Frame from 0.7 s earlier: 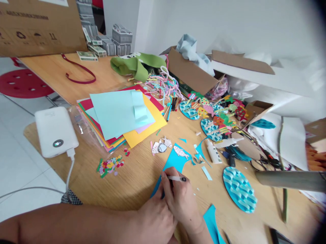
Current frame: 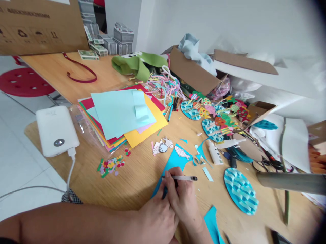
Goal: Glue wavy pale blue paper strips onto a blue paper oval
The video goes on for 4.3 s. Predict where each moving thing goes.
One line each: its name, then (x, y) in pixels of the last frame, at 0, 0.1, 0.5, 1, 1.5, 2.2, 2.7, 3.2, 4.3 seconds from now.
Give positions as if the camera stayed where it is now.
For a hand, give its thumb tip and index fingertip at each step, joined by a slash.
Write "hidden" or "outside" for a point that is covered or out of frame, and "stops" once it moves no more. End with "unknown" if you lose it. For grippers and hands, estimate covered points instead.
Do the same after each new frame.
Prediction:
white pen with black tip: (180, 178) (180, 177) (178, 177) (226, 187) (260, 214) (251, 216) (245, 212) (237, 208) (209, 147)
left hand: (180, 231)/(180, 205) (180, 231)/(180, 206) (177, 226)/(177, 208) (182, 240)/(180, 196) (169, 205)/(181, 195) (168, 199)/(180, 198) (171, 199)/(180, 201) (184, 194)/(186, 196) (186, 173)/(185, 158)
right hand: (167, 173)/(165, 181) (167, 172)/(165, 181) (165, 173)/(164, 181) (205, 172)/(200, 179) (240, 193)/(231, 199) (235, 196)/(225, 199) (232, 196)/(221, 198) (226, 191)/(215, 185) (211, 142)/(197, 142)

